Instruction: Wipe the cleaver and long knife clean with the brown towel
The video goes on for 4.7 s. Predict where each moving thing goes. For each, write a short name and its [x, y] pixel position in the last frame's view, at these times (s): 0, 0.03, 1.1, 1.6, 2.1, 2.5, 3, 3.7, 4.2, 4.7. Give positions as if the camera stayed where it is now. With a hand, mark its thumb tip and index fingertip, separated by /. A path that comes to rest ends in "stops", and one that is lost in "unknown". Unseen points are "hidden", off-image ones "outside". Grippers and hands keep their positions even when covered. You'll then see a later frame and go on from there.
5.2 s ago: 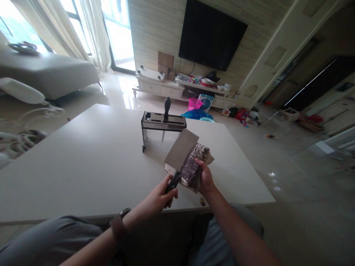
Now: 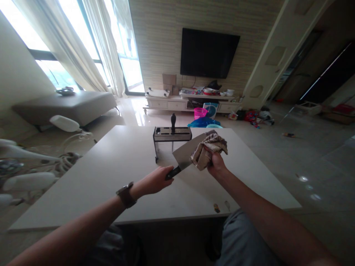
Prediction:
brown patterned towel: [208, 149] [208, 149] [204, 153] [209, 148] [191, 163] [207, 149] [212, 147] [190, 164] [191, 163] [209, 149]
left hand: [174, 180]/[173, 179] [173, 180]/[172, 178] [173, 182]/[171, 180] [172, 176]/[170, 176] [178, 179]/[180, 173] [181, 180]/[179, 178] [178, 179]/[176, 177] [180, 185]/[181, 178] [180, 186]/[183, 177] [181, 184]/[180, 180]
right hand: [205, 145]/[205, 144] [205, 146]/[206, 144] [200, 150]/[200, 149] [208, 144]/[208, 144] [187, 160]/[189, 157] [202, 147]/[203, 146] [209, 145]/[209, 144] [184, 164]/[187, 160] [184, 164]/[188, 159] [204, 147]/[205, 146]

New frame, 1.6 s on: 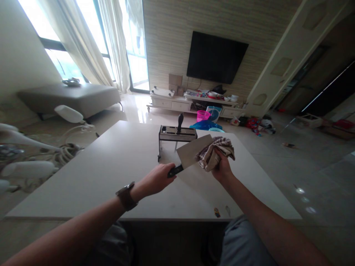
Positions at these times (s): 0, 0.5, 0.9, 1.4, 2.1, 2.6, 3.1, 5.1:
brown patterned towel: [215, 151] [196, 164] [212, 152] [218, 151] [195, 166] [196, 165] [214, 153] [221, 148]
left hand: [176, 177]/[174, 176] [183, 180]/[185, 174] [185, 181]/[183, 179] [183, 180]/[180, 178] [184, 186]/[185, 179] [184, 187]/[187, 178] [185, 185]/[184, 181] [181, 180]/[178, 179]
right hand: [214, 148]/[213, 147] [193, 161]/[194, 158] [208, 150]/[208, 149] [215, 148]/[215, 147] [190, 166]/[192, 161] [190, 165]/[193, 161] [210, 150]/[210, 149] [216, 147]/[217, 145]

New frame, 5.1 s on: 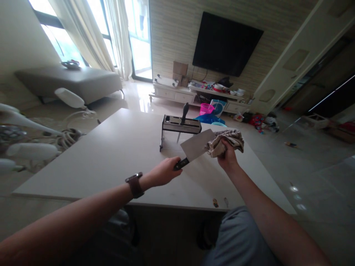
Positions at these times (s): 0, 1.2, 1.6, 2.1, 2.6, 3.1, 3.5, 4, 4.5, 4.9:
steel cleaver with black handle: [194, 148] [197, 145] [200, 148] [180, 134] [185, 132] [195, 143] [195, 144] [192, 145] [195, 142] [195, 141]
brown patterned towel: [225, 142] [214, 146] [229, 141] [217, 142] [210, 147] [201, 156] [203, 154] [200, 155] [198, 158] [204, 152]
left hand: [182, 170]/[179, 170] [189, 171]/[186, 169] [189, 171]/[185, 170] [181, 161]/[174, 159] [174, 164]/[168, 162] [184, 175]/[180, 173] [185, 169]/[181, 168] [186, 171]/[181, 168] [187, 174]/[183, 171] [186, 171]/[182, 166]
right hand: [220, 140]/[221, 139] [207, 144]/[210, 142] [225, 139]/[225, 138] [219, 140]/[218, 139] [212, 144]/[209, 143] [198, 153]/[198, 152] [197, 153]/[201, 149] [194, 153]/[196, 151] [191, 158]/[194, 153] [197, 153]/[201, 147]

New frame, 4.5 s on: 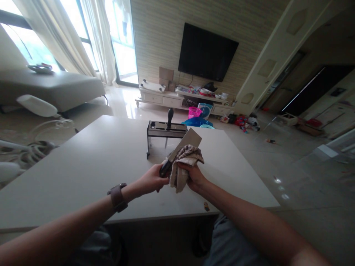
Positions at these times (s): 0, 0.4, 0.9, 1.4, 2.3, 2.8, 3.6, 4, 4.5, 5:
steel cleaver with black handle: [181, 147] [181, 146] [183, 158] [182, 161] [179, 163] [179, 166] [181, 148] stops
brown patterned towel: [185, 163] [191, 156] [212, 145] [208, 148] [204, 149] [198, 154] [186, 163] [189, 164] [191, 160] [189, 160]
left hand: [175, 181]/[170, 178] [173, 178]/[168, 173] [166, 185]/[161, 180] [166, 183]/[159, 179] [163, 186]/[156, 182] [163, 188]/[154, 185] [175, 178]/[168, 178] [175, 180]/[168, 179] [172, 175]/[165, 174] [174, 183]/[171, 179]
right hand: [178, 164]/[181, 158] [183, 158]/[188, 151] [205, 145]/[208, 141] [203, 147]/[204, 144] [200, 148]/[201, 146] unknown

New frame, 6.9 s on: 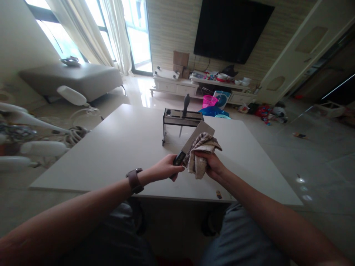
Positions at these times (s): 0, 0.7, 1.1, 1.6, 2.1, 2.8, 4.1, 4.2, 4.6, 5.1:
steel cleaver with black handle: [194, 138] [193, 139] [197, 148] [192, 141] [194, 140] [193, 141] [196, 141] [196, 141] [201, 149] [197, 137]
brown patterned towel: [202, 151] [204, 150] [221, 140] [201, 150] [205, 149] [204, 150] [209, 147] [208, 146] [232, 136] [211, 145]
right hand: [194, 153]/[196, 148] [196, 151]/[199, 146] [214, 140]/[215, 137] [195, 151]/[196, 147] [197, 150]/[199, 146] [196, 150]/[199, 146] [202, 147]/[204, 144] [202, 146]/[204, 142] [223, 135]/[226, 133] [205, 143]/[207, 142]

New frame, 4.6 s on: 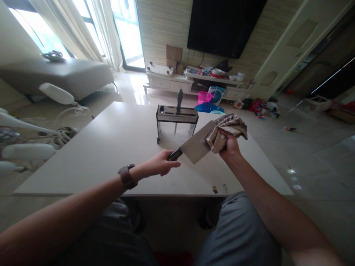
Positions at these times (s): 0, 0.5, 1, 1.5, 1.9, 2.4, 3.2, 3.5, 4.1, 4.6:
steel cleaver with black handle: [196, 145] [191, 134] [191, 131] [193, 130] [192, 130] [187, 127] [192, 129] [186, 130] [186, 130] [191, 132]
brown patterned towel: [226, 131] [205, 141] [200, 146] [201, 143] [198, 150] [201, 144] [198, 150] [203, 145] [196, 146] [200, 145]
left hand: [183, 165]/[174, 162] [183, 163]/[176, 161] [180, 159]/[176, 159] [183, 163]/[178, 160] [182, 165]/[179, 162] [177, 156]/[171, 154] [178, 158]/[172, 157] [174, 156]/[165, 154] [178, 157]/[176, 157] [182, 164]/[178, 160]
right hand: [218, 130]/[220, 128] [199, 140]/[201, 138] [191, 148]/[196, 141] [194, 145]/[198, 141] [187, 152]/[192, 145] [192, 148]/[197, 139] [187, 155]/[192, 143] [193, 150]/[196, 140] [192, 146]/[191, 144] [193, 144]/[196, 139]

